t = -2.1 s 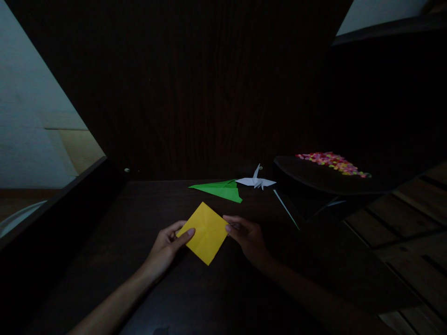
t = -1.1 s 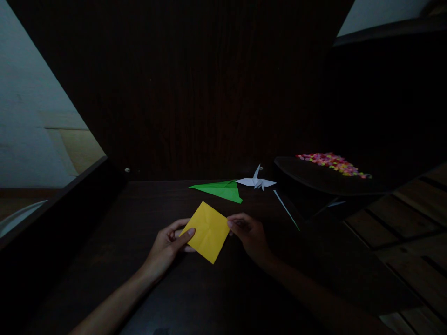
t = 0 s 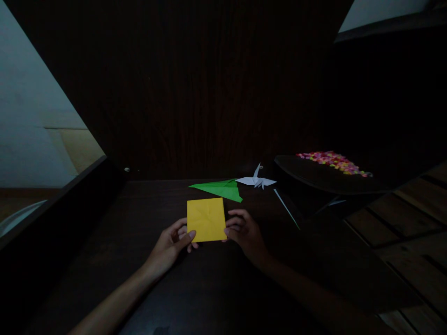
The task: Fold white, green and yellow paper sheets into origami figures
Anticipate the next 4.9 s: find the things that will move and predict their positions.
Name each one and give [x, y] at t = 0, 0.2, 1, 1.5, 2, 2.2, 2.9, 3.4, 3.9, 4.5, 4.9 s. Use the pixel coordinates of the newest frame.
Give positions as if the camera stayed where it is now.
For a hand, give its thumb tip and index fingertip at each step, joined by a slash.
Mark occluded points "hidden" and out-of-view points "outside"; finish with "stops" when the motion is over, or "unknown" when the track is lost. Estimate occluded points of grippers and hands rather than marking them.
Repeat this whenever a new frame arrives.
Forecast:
yellow origami paper: [206, 220] [207, 225] [207, 229] [206, 230] [207, 232] [207, 233] [208, 237] [208, 237] [208, 233] [208, 225] [208, 226]
left hand: [200, 232]/[201, 222] [196, 229]/[199, 219] [188, 228]/[194, 222] [190, 235]/[194, 222] [190, 228]/[193, 223] [190, 227]/[193, 222] [191, 229]/[195, 220] [196, 235]/[198, 222] stops
right hand: [225, 230]/[230, 215] [227, 225]/[232, 209] [227, 231]/[223, 224] [229, 229]/[225, 225] [227, 226]/[225, 230] [227, 225]/[225, 230] [226, 227]/[222, 223] [225, 230]/[221, 228] [225, 231]/[223, 228] [227, 229]/[226, 222] [229, 226]/[228, 225]

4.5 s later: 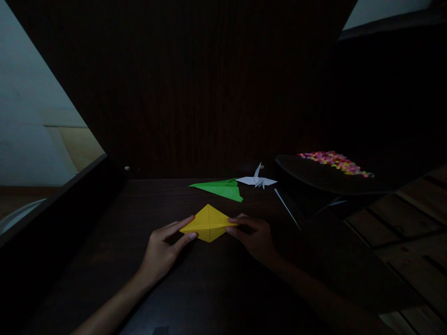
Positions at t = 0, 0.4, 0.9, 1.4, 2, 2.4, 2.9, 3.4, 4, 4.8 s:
yellow origami paper: [209, 224] [209, 225] [215, 241] [211, 262] [208, 245] [205, 237] [206, 237] [207, 239] [208, 230] [206, 238]
left hand: [195, 233]/[195, 217] [195, 235]/[198, 225] [200, 240]/[202, 240] [209, 256]/[212, 261] [206, 246]/[206, 250] [202, 237]/[201, 245] [200, 235]/[205, 242] [202, 241]/[209, 239] stops
right hand: [228, 229]/[227, 222] [230, 226]/[229, 224] [230, 226]/[232, 228] [219, 238]/[217, 238] [214, 254]/[214, 250] [217, 240]/[219, 246] [221, 234]/[220, 238] [221, 233]/[221, 236] [224, 230]/[222, 233] [223, 230]/[218, 232]

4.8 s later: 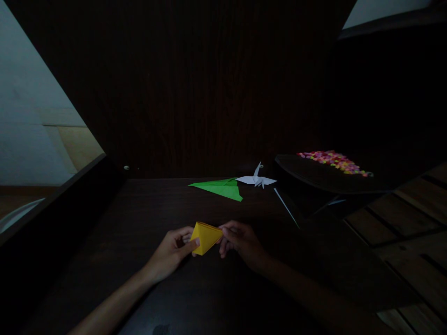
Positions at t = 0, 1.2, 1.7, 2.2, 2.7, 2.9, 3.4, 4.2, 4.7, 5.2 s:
yellow origami paper: [205, 237] [205, 244] [208, 245] [206, 239] [209, 250] [210, 252] [207, 243] stops
left hand: [204, 241]/[209, 239] [204, 244]/[205, 237] [205, 243]/[208, 237] [205, 242]/[206, 234] [208, 263]/[211, 245] [208, 275]/[214, 252] [209, 260]/[214, 244] [205, 247]/[209, 241] [195, 245]/[201, 216] [206, 240]/[209, 235]
right hand: [222, 229]/[218, 231] [219, 236]/[218, 234] [220, 235]/[219, 234] [217, 239]/[220, 239] [218, 237]/[221, 244] [218, 236]/[222, 245] [216, 243]/[214, 250] [217, 249]/[218, 247] [223, 241]/[219, 236] [225, 246]/[219, 224]

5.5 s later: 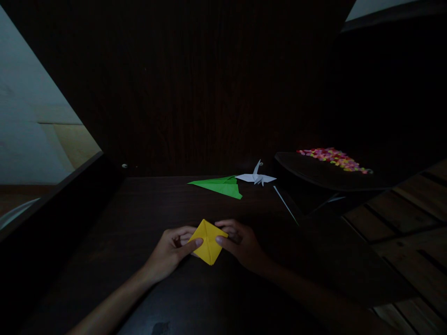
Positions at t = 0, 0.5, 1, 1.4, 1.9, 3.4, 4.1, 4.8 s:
yellow origami paper: [207, 242] [208, 243] [209, 239] [206, 232] [205, 229] [206, 254] [208, 251] [209, 244]
left hand: [205, 241]/[208, 237] [205, 242]/[209, 237] [206, 242]/[209, 232] [204, 237]/[204, 223] [199, 230]/[198, 215] [207, 246]/[207, 252] [202, 238]/[201, 252] [197, 234]/[199, 247]
right hand: [217, 240]/[215, 225] [216, 239]/[212, 232] [219, 232]/[213, 231] [224, 228]/[219, 217] [222, 236]/[217, 227] [216, 243]/[219, 251] [218, 238]/[223, 250] [221, 234]/[224, 245]

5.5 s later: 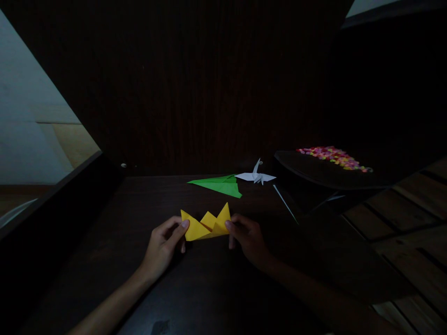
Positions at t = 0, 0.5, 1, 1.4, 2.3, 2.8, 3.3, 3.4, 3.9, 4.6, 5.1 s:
yellow origami paper: [207, 226] [207, 219] [208, 217] [207, 216] [203, 228] [203, 228] [207, 225] [208, 224] [208, 229] [206, 235] [207, 235]
left hand: [190, 223]/[190, 231] [185, 217]/[182, 227] [184, 217]/[181, 222] [183, 219]/[178, 218] [186, 223]/[186, 219] [182, 226]/[188, 217] [184, 226]/[193, 219] [185, 226]/[194, 217] [186, 230]/[194, 210] [190, 231]/[196, 224] [190, 231]/[198, 226]
right hand: [226, 221]/[229, 232] [230, 217]/[232, 224] [231, 216]/[233, 221] [233, 217]/[232, 214] [234, 224]/[224, 218] [219, 242]/[218, 221] [227, 225]/[220, 211] [228, 223]/[220, 211] [228, 225]/[218, 218] [226, 228]/[214, 221] [227, 229]/[219, 232]

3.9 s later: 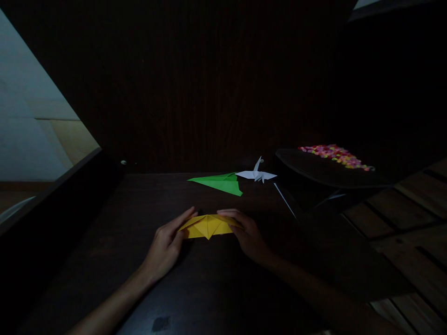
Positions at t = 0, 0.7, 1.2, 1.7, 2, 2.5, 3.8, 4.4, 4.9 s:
yellow origami paper: [208, 226] [206, 232] [207, 232] [207, 228] [207, 225] [208, 224] [208, 242] [211, 245] [209, 248]
left hand: [186, 227]/[194, 207] [190, 228]/[196, 222] [190, 228]/[198, 224] [190, 230]/[200, 222] [191, 232]/[198, 219] [195, 232]/[195, 223] [209, 248]/[210, 238] [216, 253]/[217, 249] [214, 256]/[213, 252]
right hand: [228, 223]/[218, 215] [226, 226]/[214, 219] [227, 227]/[219, 230] [229, 223]/[224, 226] [230, 225]/[227, 224] [227, 222]/[227, 215] [222, 225]/[218, 221] [212, 242]/[209, 238] [214, 236]/[208, 239]

